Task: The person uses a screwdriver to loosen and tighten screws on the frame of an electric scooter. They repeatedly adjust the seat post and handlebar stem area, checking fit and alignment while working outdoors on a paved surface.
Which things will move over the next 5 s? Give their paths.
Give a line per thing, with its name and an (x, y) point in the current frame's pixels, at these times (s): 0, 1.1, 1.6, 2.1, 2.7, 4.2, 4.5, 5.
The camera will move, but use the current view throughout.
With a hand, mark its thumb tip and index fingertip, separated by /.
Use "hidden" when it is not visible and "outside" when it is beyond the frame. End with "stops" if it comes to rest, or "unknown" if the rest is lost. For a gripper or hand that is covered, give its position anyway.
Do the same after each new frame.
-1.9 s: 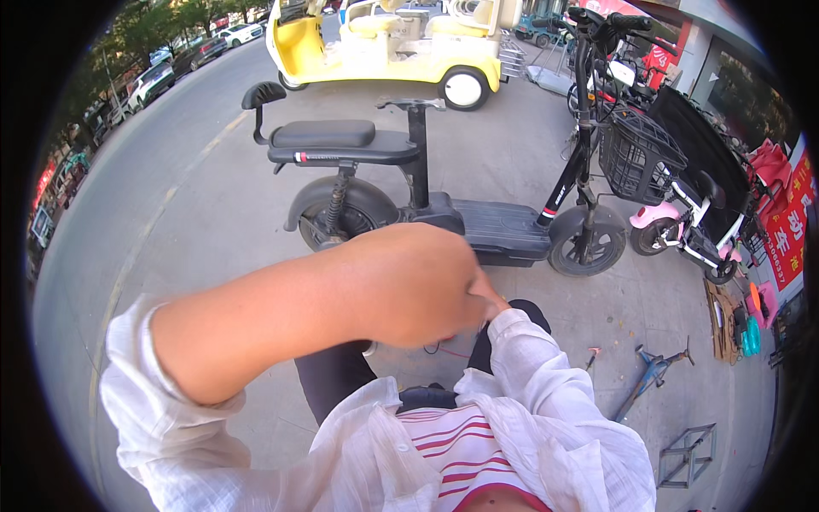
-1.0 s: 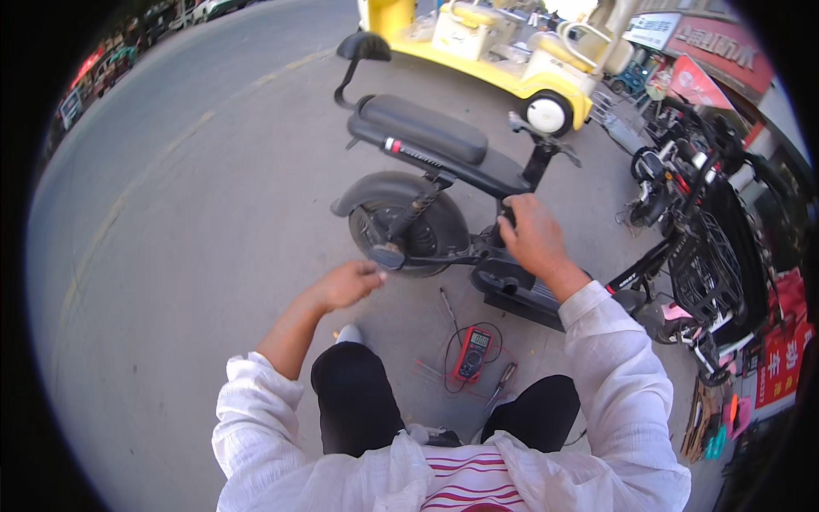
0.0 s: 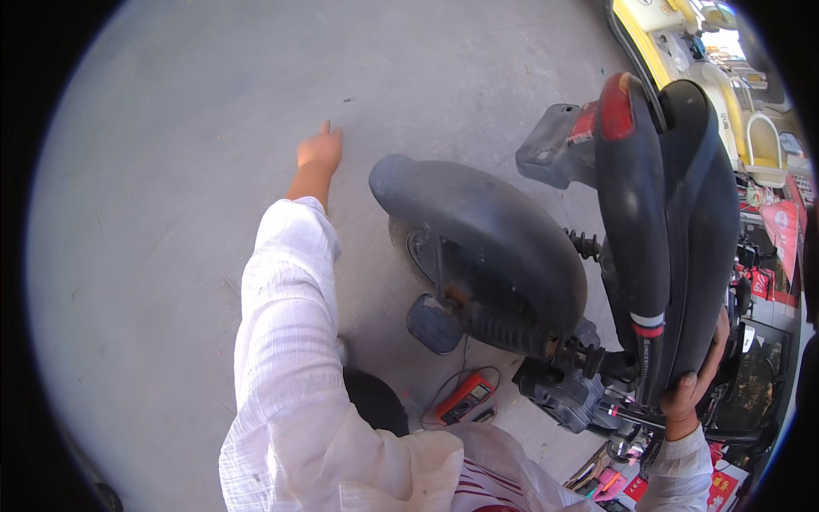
brown-handled screwdriver: (484, 416) (484, 416) (484, 416) (484, 416) (484, 416) (470, 412) (468, 408) (498, 414)
small dark screw: (348, 99) (309, 210) (361, 461) outside outside (612, 479) (615, 471) (636, 441)
left hand: (327, 143)/(335, 128) (308, 212)/(310, 207) (328, 435)/(339, 419) outside outside (612, 476)/(616, 464) (616, 463)/(616, 455) (634, 429)/(634, 422)
right hand: (693, 376)/(717, 302) (699, 370)/(717, 298) (666, 342)/(703, 308) (521, 483)/(554, 458) (577, 494)/(578, 483) (467, 419)/(468, 415) (460, 409)/(468, 402) (495, 425)/(490, 422)

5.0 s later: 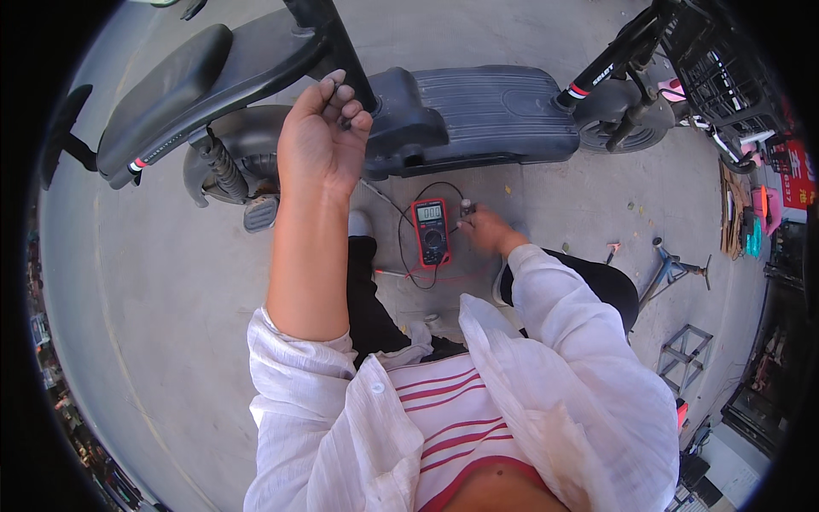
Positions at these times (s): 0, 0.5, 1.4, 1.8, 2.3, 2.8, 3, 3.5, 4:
brown-handled screwdriver: (466, 214) (523, 141) (593, 106) (572, 110) (570, 108) (562, 110) (557, 108) (553, 110) (540, 114)
small dark screw: (335, 84) (411, 94) (421, 100) (402, 106) (399, 104) (387, 105) (386, 107) (386, 108) (391, 112)
handful of small black fasteners: (346, 124) (409, 135) (424, 148) (410, 144) (409, 144) (400, 144) (398, 143) (395, 144) (392, 149)
left hand: (329, 83)/(344, 76) (399, 91)/(410, 89) (410, 105)/(422, 108) (386, 98)/(406, 108) (383, 97)/(405, 107) (371, 98)/(396, 109) (367, 97)/(392, 109) (371, 97)/(388, 108) (377, 101)/(387, 110)
right hand: (462, 226)/(465, 227) (529, 170)/(524, 144) (613, 104)/(636, 93) (599, 107)/(626, 101) (597, 108)/(622, 100) (590, 114)/(611, 93) (583, 114)/(604, 92) (602, 103)/(590, 99) (594, 109)/(585, 101)

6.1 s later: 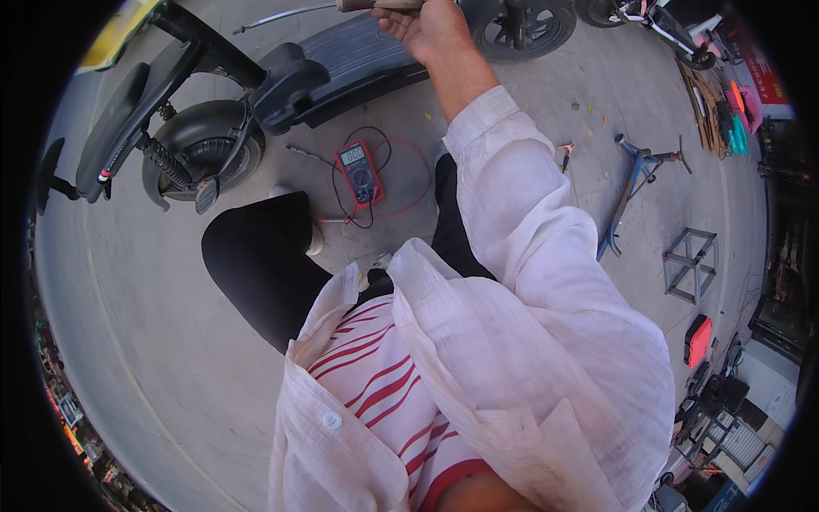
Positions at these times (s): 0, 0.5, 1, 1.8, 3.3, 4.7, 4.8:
brown-handled screwdriver: (352, 4) (352, 13) (324, 43) (298, 59) (237, 90) stops
small dark screw: (239, 29) (246, 49) (247, 89) (258, 109) hidden hidden hidden
handful of small black fasteners: hidden hidden hidden (144, 115) (138, 127) (128, 147) (128, 145)
right hand: outside/(398, 9) outside (358, 10)/(361, 16) (305, 35)/(314, 29) (247, 90)/(234, 84) (234, 81)/(241, 64) (236, 84)/(243, 65)

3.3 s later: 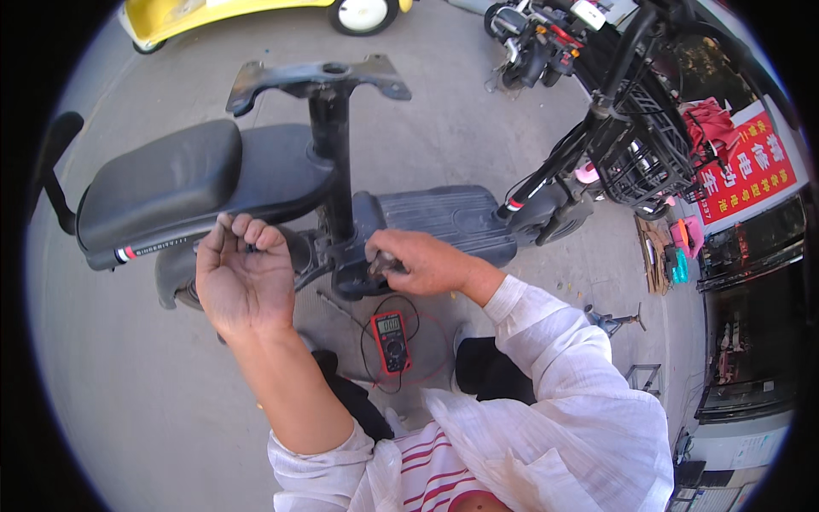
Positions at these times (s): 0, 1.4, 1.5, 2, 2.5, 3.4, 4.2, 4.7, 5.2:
brown-handled screwdriver: (380, 265) (376, 255) stops
handful of small black fasteners: (252, 248) (224, 266) (226, 263) (239, 256) stops
left hand: (218, 225)/(227, 215) (191, 245)/(198, 238) (192, 245)/(199, 237) (204, 235)/(210, 226) unknown
right hand: (393, 273)/(378, 256) (376, 251)/(385, 230) (376, 254)/(384, 231) (383, 240)/(392, 221) (383, 244)/(384, 225) (371, 241)/(389, 225) (371, 240)/(385, 221) (373, 240)/(385, 220) (370, 245)/(376, 224)

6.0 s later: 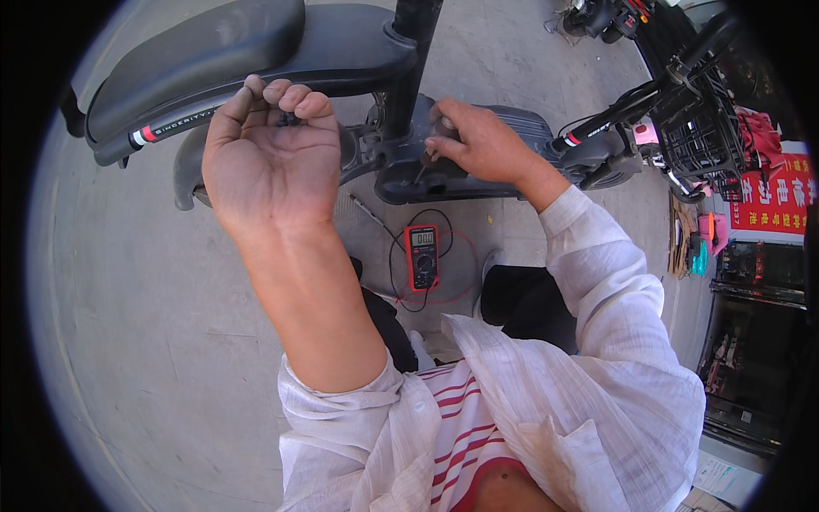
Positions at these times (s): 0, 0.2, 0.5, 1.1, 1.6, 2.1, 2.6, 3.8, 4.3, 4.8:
brown-handled screwdriver: (431, 148) (434, 152) (430, 151) (433, 150) (435, 151) (433, 153) (438, 129) (431, 144) stops
left hand: (245, 94)/(256, 84) (246, 92)/(258, 83) (247, 93)/(260, 82) (246, 92)/(260, 81) (254, 88)/(265, 77) (264, 86)/(279, 74) (465, 125)/(436, 109) (446, 124)/(416, 114) (448, 129)/(422, 114) (442, 125)/(419, 112)
right hand: (432, 142)/(447, 124) (434, 140)/(450, 123) (436, 140)/(443, 118) (431, 141)/(442, 122) (437, 137)/(444, 119) (435, 141)/(451, 117) (425, 145)/(426, 135) (445, 306)/(443, 287) (449, 298)/(445, 281) (448, 297)/(443, 281)

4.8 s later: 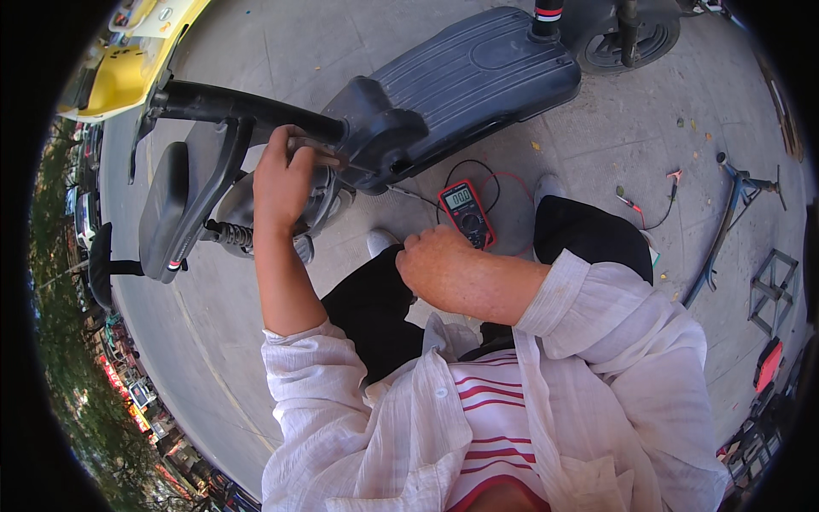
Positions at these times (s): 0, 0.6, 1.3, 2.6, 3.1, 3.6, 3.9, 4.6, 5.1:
left hand: (310, 138)/(299, 135) (310, 138)/(295, 137) (323, 136)/(309, 136) (317, 136)/(301, 143) (321, 131)/(300, 145) (325, 126)/(306, 143) (324, 131)/(309, 143) (326, 127)/(311, 144) (325, 134)/(316, 144)

